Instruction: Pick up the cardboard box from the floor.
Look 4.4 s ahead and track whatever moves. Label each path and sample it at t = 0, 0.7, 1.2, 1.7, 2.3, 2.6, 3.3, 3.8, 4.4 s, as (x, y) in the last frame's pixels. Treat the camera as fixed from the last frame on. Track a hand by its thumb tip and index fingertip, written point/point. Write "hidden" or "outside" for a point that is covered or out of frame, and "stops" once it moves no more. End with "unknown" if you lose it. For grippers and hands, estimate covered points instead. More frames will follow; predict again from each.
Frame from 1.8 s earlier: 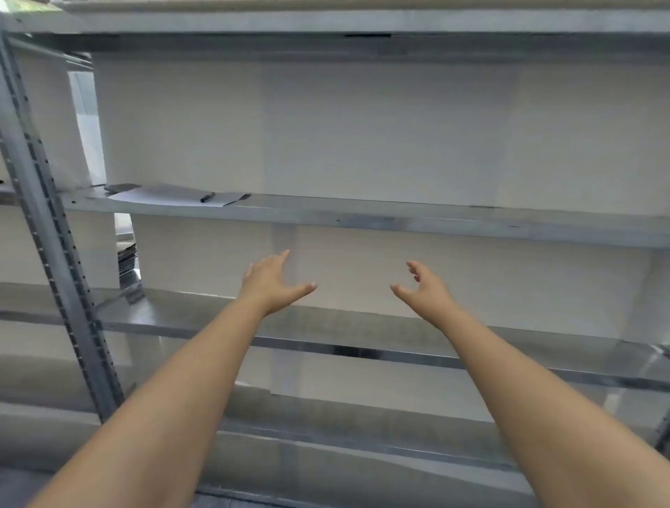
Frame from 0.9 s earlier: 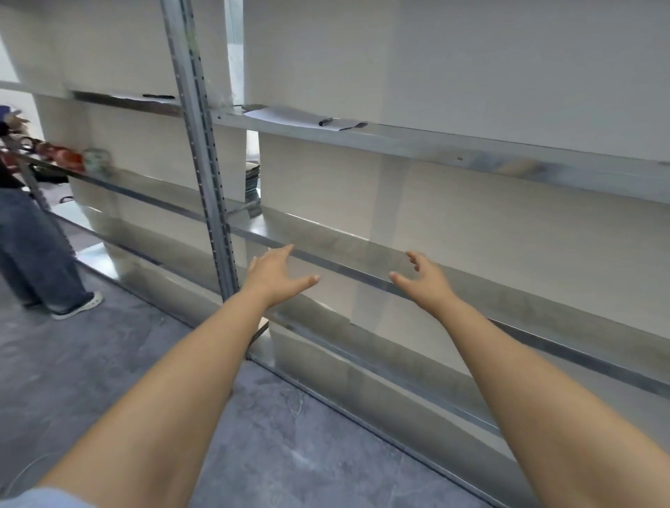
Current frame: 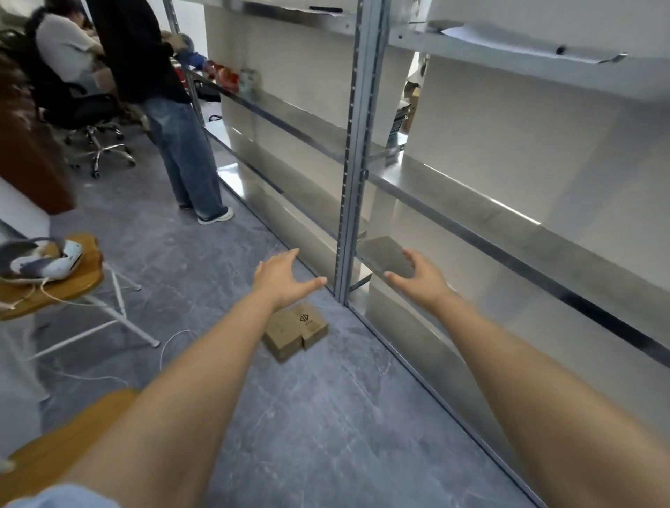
cardboard box with green characters and pink note: (282, 335) (282, 335) (282, 335) (282, 335) (282, 335) (282, 335) (282, 335) (277, 330) (264, 289)
left hand: (326, 277)/(296, 245) (274, 293)/(243, 280) (266, 284)/(239, 279) (252, 273)/(228, 274) (263, 286)/(244, 290) (270, 306)/(253, 310) (271, 334)/(258, 338) (264, 322)/(267, 326) (247, 285)/(233, 292)
right hand: (384, 274)/(402, 250) (319, 279)/(330, 261) (302, 274)/(310, 260) (290, 265)/(296, 256) (284, 285)/(289, 279) (287, 304)/(291, 297) (279, 326)/(283, 316) (274, 324)/(280, 316) (259, 280)/(272, 274)

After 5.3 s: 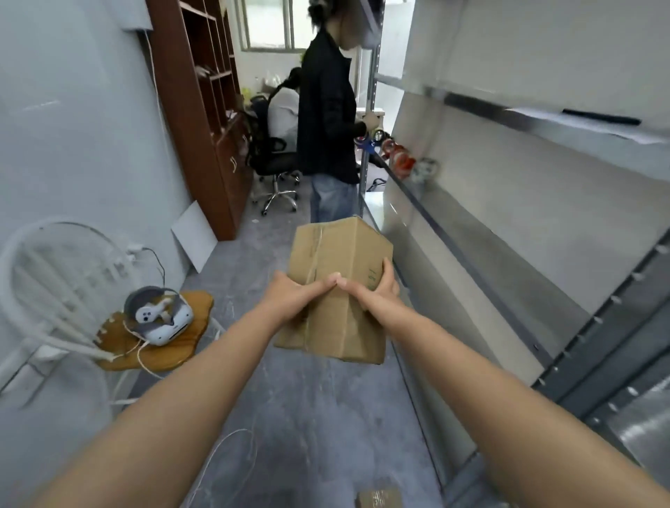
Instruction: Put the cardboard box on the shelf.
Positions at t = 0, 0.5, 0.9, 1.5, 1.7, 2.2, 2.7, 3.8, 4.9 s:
cardboard box with green characters and pink note: (335, 289) (357, 222) (343, 212) (381, 213) (379, 214) (463, 240) (635, 324) hidden hidden
left hand: (343, 271)/(312, 277) (310, 198)/(315, 222) (300, 196)/(320, 219) (328, 184)/(347, 193) (340, 183)/(355, 195) (427, 206)/(448, 221) (585, 270)/(618, 302) unknown
right hand: (336, 279)/(384, 256) (409, 201)/(378, 212) (395, 207)/(366, 223) (408, 211)/(395, 224) (410, 209)/(386, 219) (510, 219)/(488, 225) outside unknown

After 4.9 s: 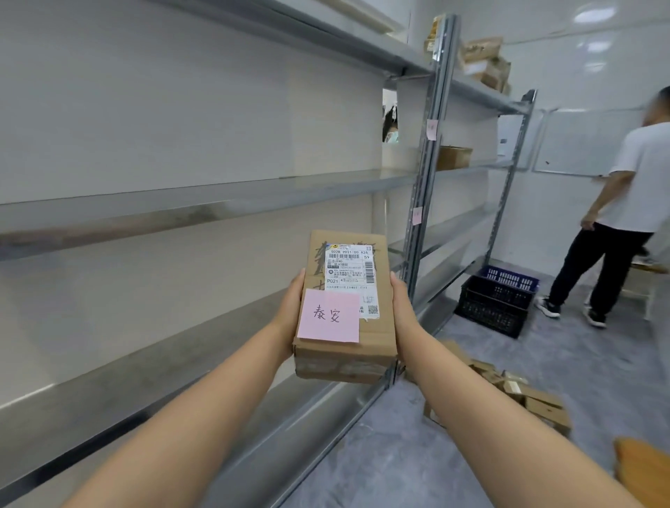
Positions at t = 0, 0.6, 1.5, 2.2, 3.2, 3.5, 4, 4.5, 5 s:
cardboard box with green characters and pink note: (347, 305) (425, 271) (479, 248) (444, 226) (425, 218) (412, 223) (401, 223) stops
left hand: (308, 272)/(339, 283) (395, 247)/(419, 258) (445, 239)/(462, 246) (415, 223)/(430, 227) (388, 225)/(392, 235) (383, 233)/(370, 248) (375, 234)/(366, 250) (384, 231)/(366, 253) (372, 245)/(368, 251)
right hand: (389, 275)/(361, 287) (453, 256)/(436, 263) (489, 242)/(485, 247) (448, 229)/(442, 233) (404, 233)/(405, 237) (392, 234)/(396, 238) (392, 232)/(385, 239) stops

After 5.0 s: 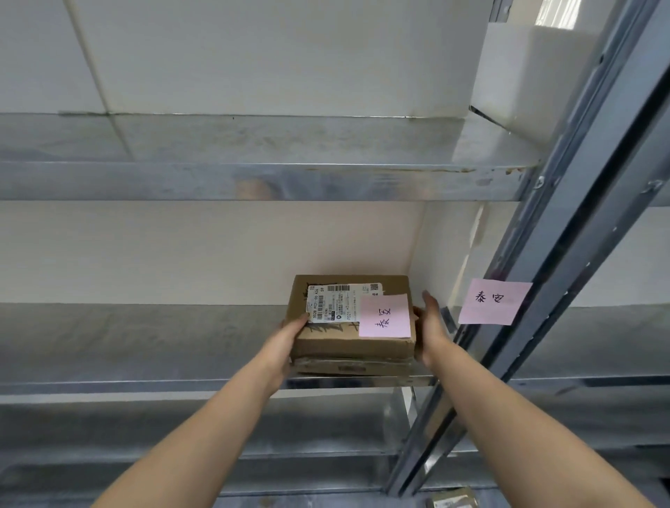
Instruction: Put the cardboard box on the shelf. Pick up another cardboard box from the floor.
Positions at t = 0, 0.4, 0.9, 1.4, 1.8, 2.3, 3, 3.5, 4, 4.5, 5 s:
cardboard box with green characters and pink note: (352, 323) (359, 317) (357, 320) (351, 336) (351, 336) (351, 336) hidden hidden hidden hidden hidden
left hand: (308, 316)/(312, 319) (315, 311)/(316, 313) (316, 308)/(314, 308) (296, 260)/(282, 252) (224, 256)/(211, 248) (39, 323)/(42, 316) outside outside outside outside outside
right hand: (414, 289)/(390, 308) (430, 304)/(399, 314) (426, 302)/(397, 310) (415, 253)/(411, 255) (330, 236)/(329, 236) (174, 281)/(173, 276) outside outside outside outside outside

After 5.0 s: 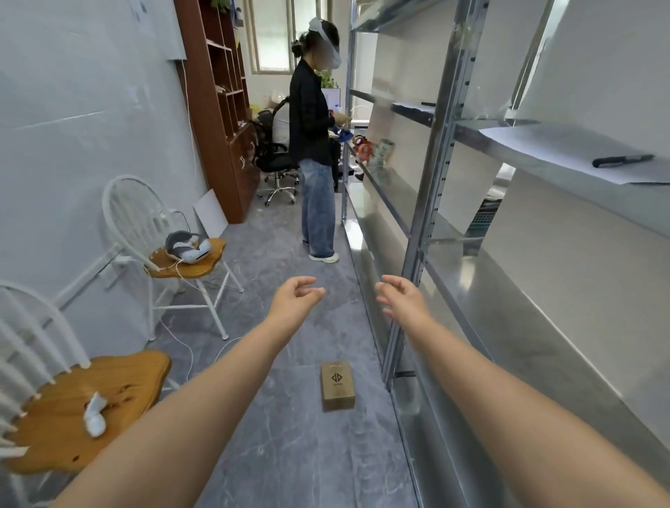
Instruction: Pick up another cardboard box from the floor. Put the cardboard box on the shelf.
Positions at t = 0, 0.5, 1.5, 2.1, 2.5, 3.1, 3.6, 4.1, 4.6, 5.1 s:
cardboard box with black diamond logo and 7786 label: (337, 385) (337, 385) (337, 385) (337, 385) (337, 385) (337, 385) (337, 382) (334, 358) (324, 271) (307, 170)
left hand: (323, 288)/(316, 281) (316, 238)/(309, 235) (301, 225)/(295, 225) (308, 287)/(302, 286) (311, 322)/(307, 321) (320, 360)/(315, 358) (330, 380)/(324, 386) (321, 353)/(320, 358) (308, 270)/(311, 275) (295, 176)/(303, 178)
right hand: (376, 285)/(381, 280) (358, 232)/(362, 230) (335, 226)/(340, 225) (334, 285)/(343, 283) (336, 325)/(345, 321) (340, 362)/(348, 359) (341, 379)/(348, 381) (338, 358)/(345, 362) (330, 270)/(338, 276) (321, 170)/(316, 180)

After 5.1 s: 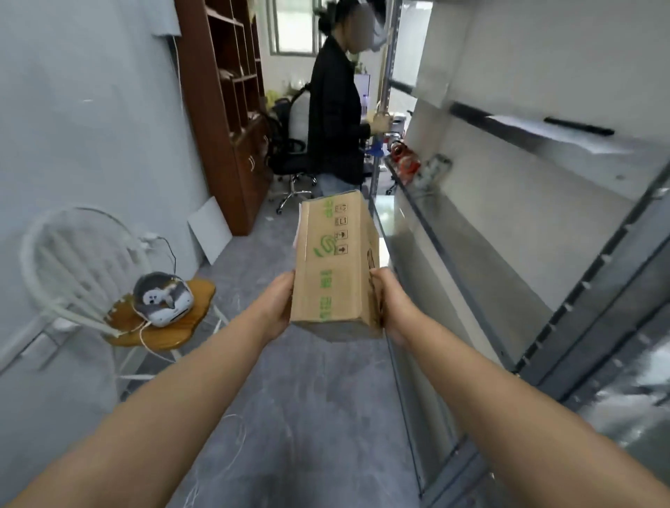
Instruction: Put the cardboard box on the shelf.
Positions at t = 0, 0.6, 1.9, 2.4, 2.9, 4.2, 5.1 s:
cardboard box with black diamond logo and 7786 label: (336, 266) (340, 257) (331, 275) (337, 279) (349, 284) outside hidden
left hand: (310, 275)/(327, 280) (307, 239)/(321, 266) (286, 237)/(310, 250) (294, 242)/(315, 247) (308, 245)/(331, 254) outside unknown
right hand: (366, 270)/(352, 278) (371, 238)/(353, 252) (371, 252)/(352, 247) (380, 265)/(359, 256) (393, 269)/(375, 255) outside unknown

